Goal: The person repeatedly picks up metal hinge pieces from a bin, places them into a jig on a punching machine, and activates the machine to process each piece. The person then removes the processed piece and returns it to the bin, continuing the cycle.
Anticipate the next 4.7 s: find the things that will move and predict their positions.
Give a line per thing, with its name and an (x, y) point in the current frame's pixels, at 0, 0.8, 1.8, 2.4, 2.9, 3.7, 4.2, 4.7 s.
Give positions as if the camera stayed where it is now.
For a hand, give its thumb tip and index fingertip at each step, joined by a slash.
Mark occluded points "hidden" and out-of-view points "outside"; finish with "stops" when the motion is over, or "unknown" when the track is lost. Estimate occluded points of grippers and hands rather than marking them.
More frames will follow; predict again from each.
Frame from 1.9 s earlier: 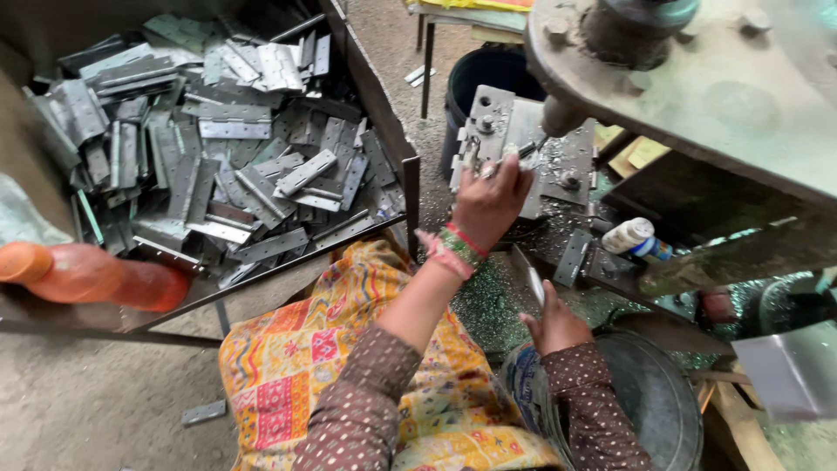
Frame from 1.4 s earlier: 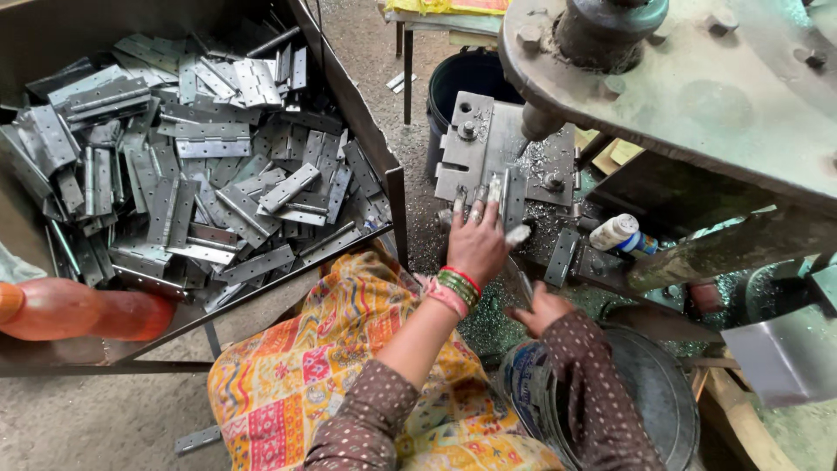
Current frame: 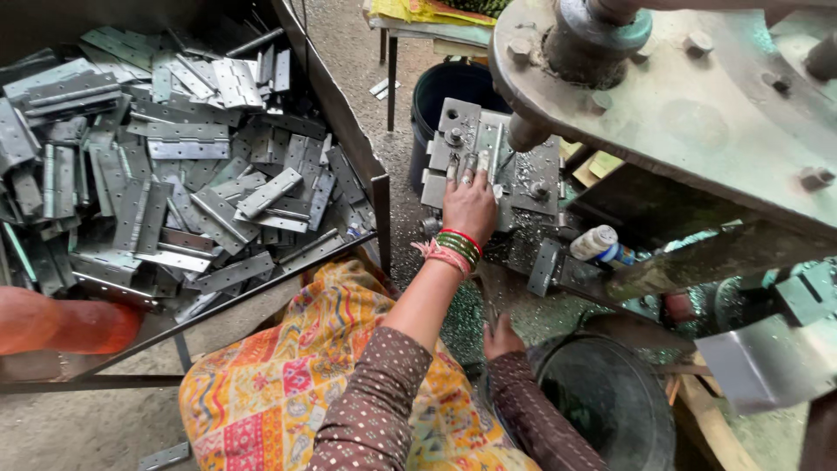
steel hinge: (269, 192) (269, 192) (292, 194) (475, 184) (489, 186) (492, 168) (496, 151) (492, 140)
metal lever handle: (490, 309) (526, 291) (532, 290) (506, 290) (508, 288) (492, 306) stops
left hand: (487, 194)/(485, 184) (348, 198)/(336, 173) (296, 198)/(297, 193) (480, 219)/(470, 192) (491, 213)/(480, 200) (483, 204)/(478, 191) (485, 195)/(482, 187) (478, 182)/(476, 182)
right hand: (484, 320)/(502, 310) (517, 317)/(540, 314) (523, 312)/(546, 311) (497, 313)/(522, 306) (495, 310)/(523, 305) (486, 322)/(506, 311) stops

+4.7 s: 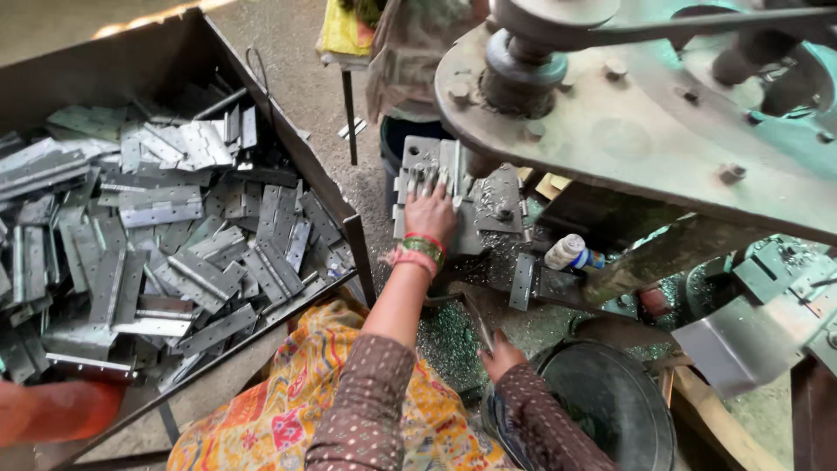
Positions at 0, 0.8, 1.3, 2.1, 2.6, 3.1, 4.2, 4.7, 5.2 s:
steel hinge: (455, 167) (450, 228) (459, 218) (443, 210) (438, 215) (455, 194) (456, 172) (463, 161) (455, 167)
metal lever handle: (481, 330) (483, 314) (488, 310) hidden hidden (478, 332) (490, 319) (495, 326) (528, 305)
left hand: (448, 208)/(446, 208) (452, 225)/(448, 209) (467, 248)/(449, 230) (422, 244)/(409, 220) (413, 257)/(405, 241) (448, 236)/(443, 224) (450, 217)/(448, 212) (466, 207)/(463, 205) (312, 257)/(272, 251)
right hand: (476, 346)/(493, 335) (475, 340)/(497, 331) (477, 335)/(504, 327) (453, 347)/(464, 341) (456, 354)/(466, 351) (475, 352)/(491, 343) (485, 345)/(502, 336) (484, 341)/(502, 328) (520, 327)/(541, 315)

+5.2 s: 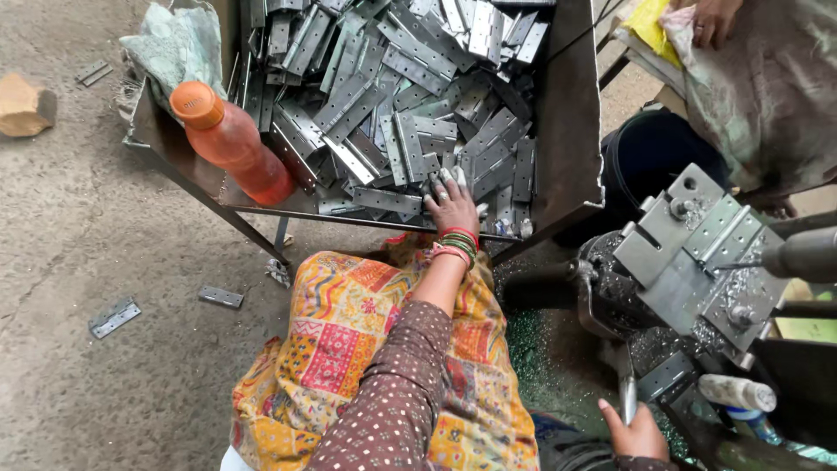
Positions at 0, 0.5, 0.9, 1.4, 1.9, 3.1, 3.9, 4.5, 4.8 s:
steel hinge: (447, 177) (439, 178) (664, 257) (676, 277) (683, 265) (709, 242) (703, 248) (696, 268) (658, 256)
metal lever handle: (626, 390) (617, 377) (596, 369) (602, 365) (572, 374) (559, 374) (588, 375) (590, 371) (594, 369)
left hand: (485, 195)/(459, 164) (456, 189)/(450, 171) (628, 292)/(638, 257) (646, 314)/(637, 280) (638, 299)/(635, 272) (652, 275)/(654, 264) (652, 283)/(640, 278) (697, 305)/(688, 297) (629, 278)/(635, 248)
right hand: (602, 401)/(629, 409) (593, 390)/(618, 402) (574, 382)/(598, 395) (575, 376)/(606, 390) (555, 381)/(577, 388) (550, 381)/(566, 386) (563, 386)/(581, 402) (566, 384)/(588, 397) (567, 382)/(595, 396)

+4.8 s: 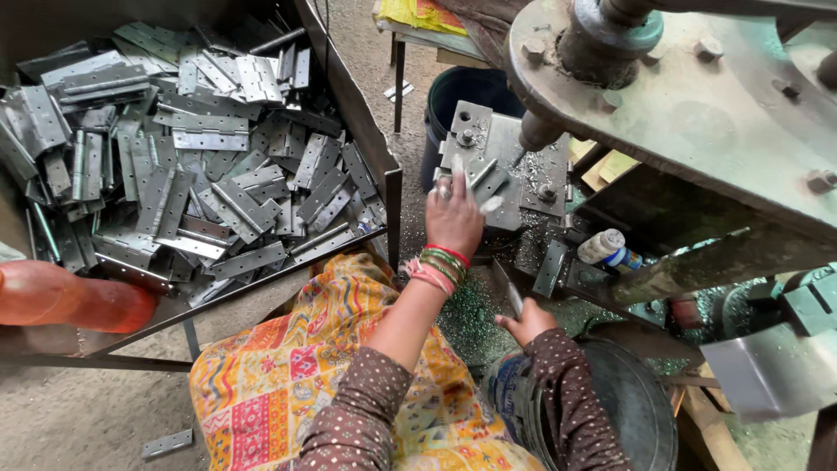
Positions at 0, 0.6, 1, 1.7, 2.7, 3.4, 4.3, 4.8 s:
steel hinge: (481, 183) (503, 185) (503, 164) (508, 151) (508, 131) stops
steel hinge: (322, 201) (322, 201) (322, 201) (322, 201) (322, 201) (333, 202) (502, 181) (501, 172)
metal lever handle: (511, 294) (501, 310) (502, 312) (508, 306) (545, 296) (533, 291) (513, 293) (514, 297)
left hand: (481, 210)/(473, 186) (501, 217)/(491, 201) (498, 196)/(492, 182) (494, 191)/(492, 180) (354, 198)/(333, 177) (335, 215)/(322, 194) (493, 215)/(488, 199) (496, 207)/(491, 198)
right hand: (497, 318)/(525, 315) (489, 320)/(509, 316) (493, 318)/(514, 313) (496, 321)/(517, 315) (532, 317)/(553, 315) (519, 314)/(546, 313) (500, 315)/(525, 318) (498, 317)/(523, 315)

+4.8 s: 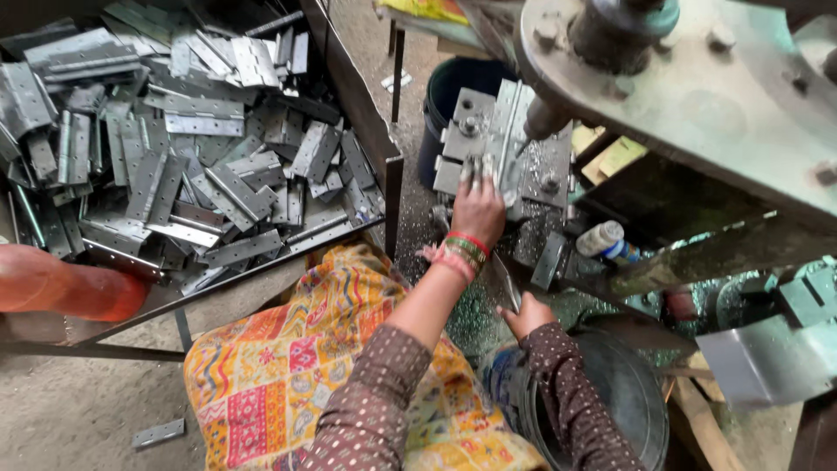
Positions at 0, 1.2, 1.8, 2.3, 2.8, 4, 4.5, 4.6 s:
steel hinge: (501, 164) (509, 130) (486, 145) (481, 228) (458, 176) (480, 172) stops
metal lever handle: (510, 289) (495, 303) (490, 299) (481, 285) (477, 281) (476, 298) (478, 293) (479, 287)
left hand: (495, 198)/(490, 189) (496, 171)/(492, 164) (484, 184)/(482, 172) (472, 229)/(466, 223) (456, 194)/(446, 168) (477, 207)/(470, 187) (473, 205)/(461, 192) (475, 206)/(464, 191)
right hand: (494, 309)/(519, 307) (487, 320)/(510, 307) (479, 315)/(497, 313) (470, 308)/(489, 305) (467, 305)/(488, 301) (471, 315)/(486, 309) stops

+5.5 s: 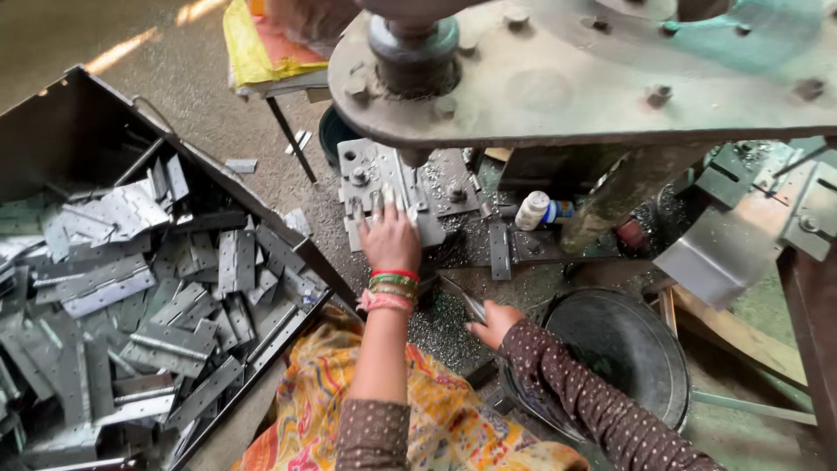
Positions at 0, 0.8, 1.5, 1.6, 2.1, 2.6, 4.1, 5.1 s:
steel hinge: (399, 190) (399, 177) (399, 169) (399, 169) (401, 166) (398, 161) (390, 159) (390, 159)
steel hinge: (167, 351) (167, 351) (167, 351) (167, 351) (167, 351) (167, 351) (261, 298) (408, 198)
metal lever handle: (472, 306) (471, 316) (475, 297) (475, 297) (476, 298) (480, 311) (489, 272) (475, 307)
left hand: (412, 225)/(398, 217) (413, 223)/(402, 207) (402, 231)/(396, 219) (393, 253)/(389, 240) (412, 206)/(404, 205) (407, 201)/(404, 201) (274, 309)/(273, 293) (408, 231)/(401, 218)
right hand: (473, 330)/(490, 321) (469, 332)/(484, 324) (476, 323)/(495, 310) (476, 324)/(495, 310) (475, 324)/(497, 312) (476, 330)/(492, 320) (488, 297)/(508, 276) (473, 320)/(490, 301)

